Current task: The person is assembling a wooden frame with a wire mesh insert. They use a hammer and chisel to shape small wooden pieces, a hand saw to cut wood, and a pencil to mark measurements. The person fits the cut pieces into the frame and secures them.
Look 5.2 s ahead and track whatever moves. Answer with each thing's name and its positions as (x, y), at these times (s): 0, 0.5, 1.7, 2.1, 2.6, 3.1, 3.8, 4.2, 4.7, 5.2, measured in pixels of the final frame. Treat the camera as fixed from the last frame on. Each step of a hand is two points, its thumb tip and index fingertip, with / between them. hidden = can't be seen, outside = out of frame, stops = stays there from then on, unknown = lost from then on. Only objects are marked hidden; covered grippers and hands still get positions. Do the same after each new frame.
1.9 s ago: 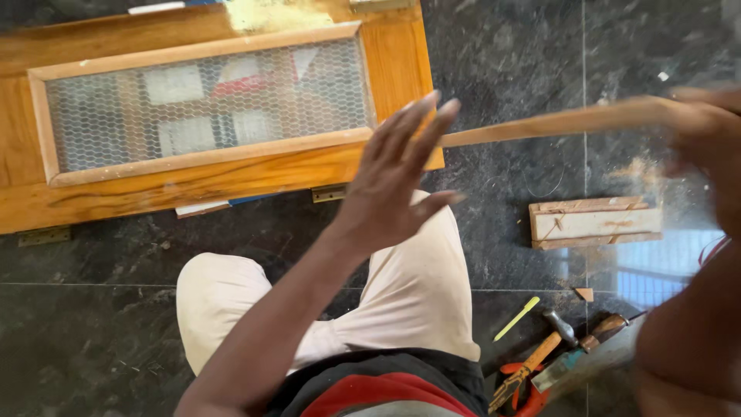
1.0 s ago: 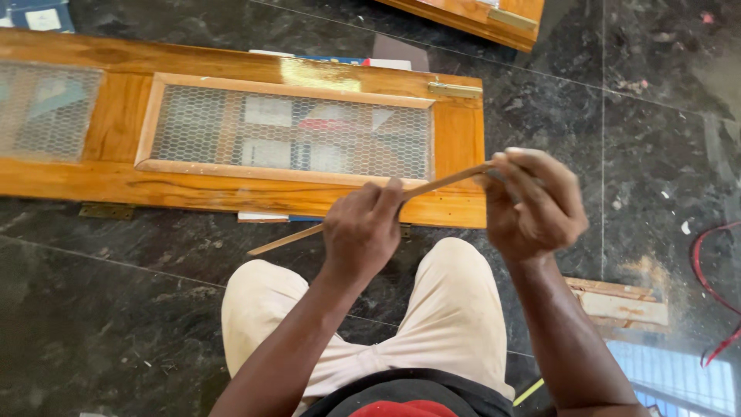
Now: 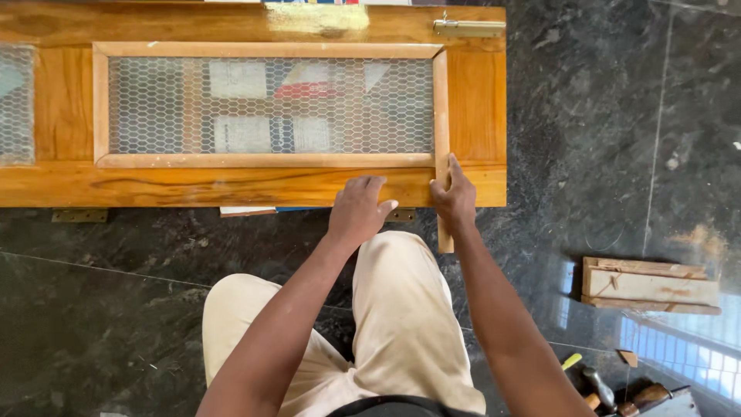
thin wooden trim strip: (442, 148) (437, 137) (431, 137) (439, 147) (632, 130) (604, 212) (556, 225) (645, 241) (660, 250) (679, 239)
wooden miter box: (650, 286) (650, 286) (650, 286) (650, 286) (650, 286) (650, 286) (737, 326) (681, 256) (703, 261) (703, 261)
left hand: (397, 203)/(383, 175) (395, 190)/(384, 167) (384, 205)/(381, 165) (393, 201)/(382, 161) (590, 161)/(615, 117) (565, 230)/(577, 202) (527, 254)/(527, 230) (614, 257)/(627, 237) (660, 252)/(689, 247) (678, 241)/(706, 232)
right hand: (435, 178)/(453, 151) (427, 174)/(448, 147) (419, 177)/(442, 151) (436, 173)/(446, 157) (540, 271)/(568, 241) (631, 321)/(645, 330) (701, 294)/(696, 291) outside/(738, 260) (675, 336)/(691, 339) (668, 335)/(680, 336)

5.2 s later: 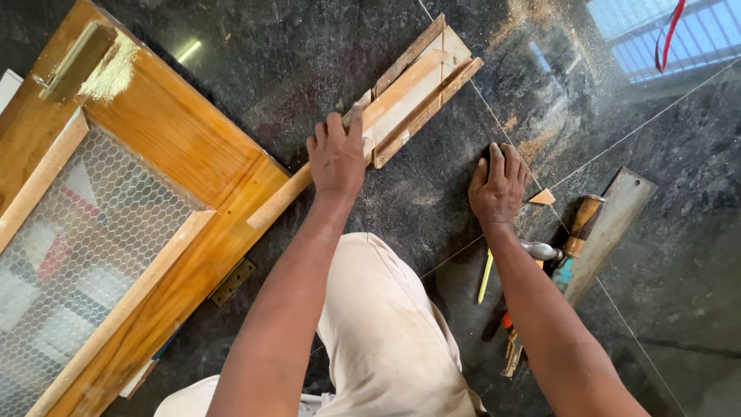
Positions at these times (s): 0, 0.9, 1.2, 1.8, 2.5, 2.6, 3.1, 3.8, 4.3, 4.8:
thin wooden trim strip: (350, 137) (354, 129) (382, 127) (373, 123) (384, 100) (393, 124) (381, 112) (370, 140) (378, 134) (380, 132)
left hand: (354, 135)/(353, 107) (397, 99)/(401, 87) (391, 106)/(392, 107) (398, 110)/(394, 96) (392, 109)/(388, 108) (393, 118)/(390, 117) (399, 101)/(401, 90) (407, 114)/(413, 104) (414, 113)/(423, 81) (349, 163)/(324, 146)
right hand: (483, 160)/(494, 146) (482, 162)/(492, 147) (480, 162)/(491, 148) (479, 163)/(490, 149) (480, 167)/(490, 152) (481, 168)/(491, 152) (482, 169)/(492, 155) (482, 174)/(493, 160) (483, 179)/(494, 164) (485, 180)/(495, 166)

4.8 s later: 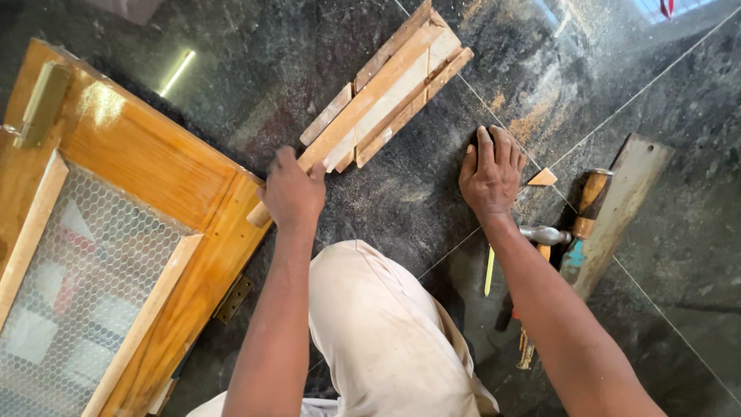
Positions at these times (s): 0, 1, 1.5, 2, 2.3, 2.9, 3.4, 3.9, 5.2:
thin wooden trim strip: (345, 123) (343, 129) (356, 113) (364, 97) (369, 101) (366, 101) (361, 103) (358, 115) (366, 108)
hand saw with orange handle: (604, 227) (604, 227) (604, 227) (604, 227) (604, 227) (604, 227) (604, 227) (641, 249) (476, 125)
left hand: (320, 165)/(290, 154) (398, 89)/(413, 54) (395, 101)/(398, 64) (389, 103)/(397, 59) (388, 111)/(402, 63) (389, 106)/(398, 63) (390, 108)/(398, 67) (382, 109)/(391, 75) (391, 107)/(395, 74)
right hand: (472, 149)/(481, 130) (469, 153)/(478, 133) (472, 148)/(482, 130) (462, 64)/(468, 34) (428, 49)/(426, 35) (502, 120)/(512, 100) (550, 205)/(567, 189) (577, 341)/(578, 320) (478, 205)/(508, 172)

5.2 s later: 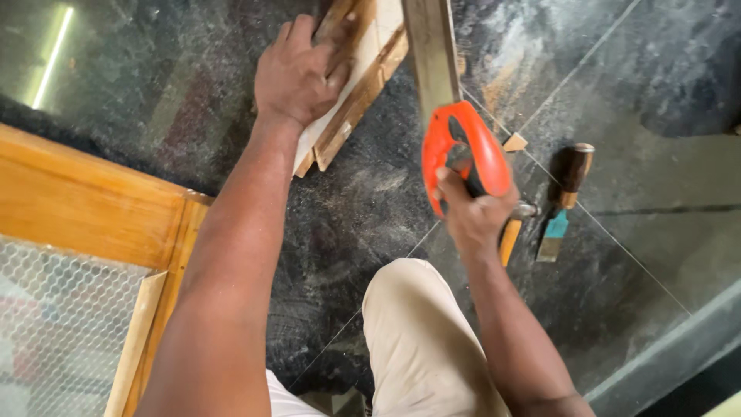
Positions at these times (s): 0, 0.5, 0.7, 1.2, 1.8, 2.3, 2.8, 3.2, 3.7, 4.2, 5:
thin wooden trim strip: (315, 64) (316, 73) (316, 71) (318, 63) (325, 38) (308, 31) (296, 39) (296, 29) (289, 22) (286, 23) (279, 31)
hand saw with orange handle: (442, 87) (400, 100) (397, 101) (395, 94) (403, 73) (392, 66) (376, 27) outside outside (357, 1) (375, 83)
left hand: (344, 64)/(349, 24) (347, 67)/(347, 31) (346, 67)/(351, 24) (345, 63)/(353, 20) (355, 40)/(345, 16) (332, 29)/outside (325, 30)/outside (320, 24)/outside (315, 20)/outside (311, 19)/outside (287, 30)/outside
right hand: (447, 172)/(478, 137) (398, 179)/(422, 144) (396, 186)/(407, 163) (410, 180)/(424, 139) (421, 161)/(434, 119) (408, 160)/(425, 120) (394, 127)/(404, 93) (386, 96)/(395, 73) (394, 104)/(402, 63) (389, 104)/(398, 65) (399, 137)/(401, 91)

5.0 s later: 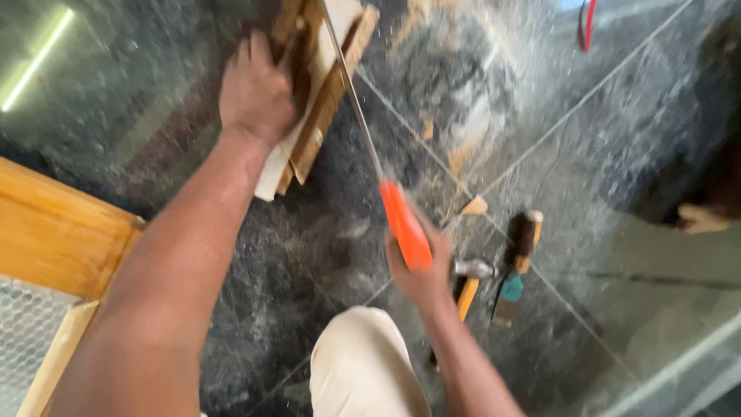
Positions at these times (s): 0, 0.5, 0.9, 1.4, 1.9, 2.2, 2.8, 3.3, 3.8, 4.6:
thin wooden trim strip: (276, 72) (264, 70) (267, 77) (272, 71) (257, 63) (284, 118) (286, 123) (282, 110) (271, 99) (269, 106)
wooden miter box: (308, 90) (308, 90) (308, 90) (308, 90) (308, 90) (313, 125) (273, 131) stops
hand saw with orange handle: (366, 137) (364, 132) (366, 152) (371, 154) (357, 100) (365, 155) (359, 158) (362, 152) (347, 120) (358, 157)
left hand: (284, 72)/(296, 23) (285, 70)/(289, 24) (280, 62)/(287, 15) (279, 69)/(289, 19) (268, 62)/(274, 11) (298, 110)/(302, 67) (297, 115)/(306, 76) (287, 111)/(298, 68) (283, 102)/(291, 55) (276, 101)/(279, 48)
right hand: (384, 195)/(391, 154) (391, 214)/(395, 177) (386, 214)/(391, 170) (390, 218)/(397, 175) (395, 204)/(402, 166) (377, 241)/(396, 202) (373, 217)/(384, 179) (374, 213)/(382, 182) (374, 202)/(382, 171) (380, 229)/(384, 195)

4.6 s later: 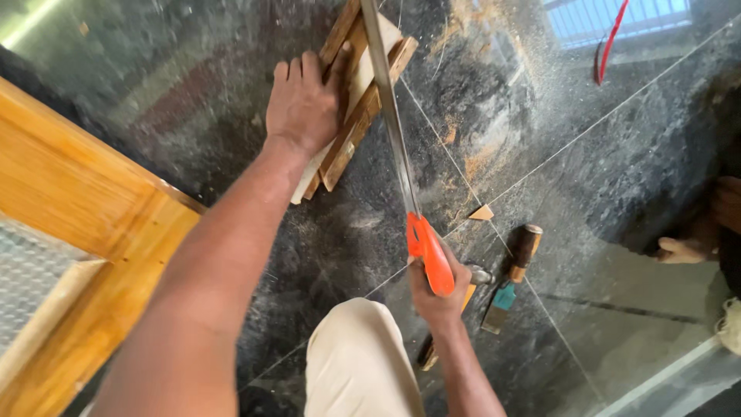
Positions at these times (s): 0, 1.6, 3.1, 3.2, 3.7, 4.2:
thin wooden trim strip: (320, 95) hidden (331, 109) stops
wooden miter box: (347, 98) hidden (363, 117) stops
hand saw with orange handle: (399, 156) (414, 112) (414, 146) (408, 148) (407, 160) (409, 157)
right hand: (407, 227)/(418, 195) (435, 217)/(443, 198) (404, 242)/(421, 213) (402, 240)/(424, 208) (408, 245)/(429, 212) (408, 246)/(428, 213)

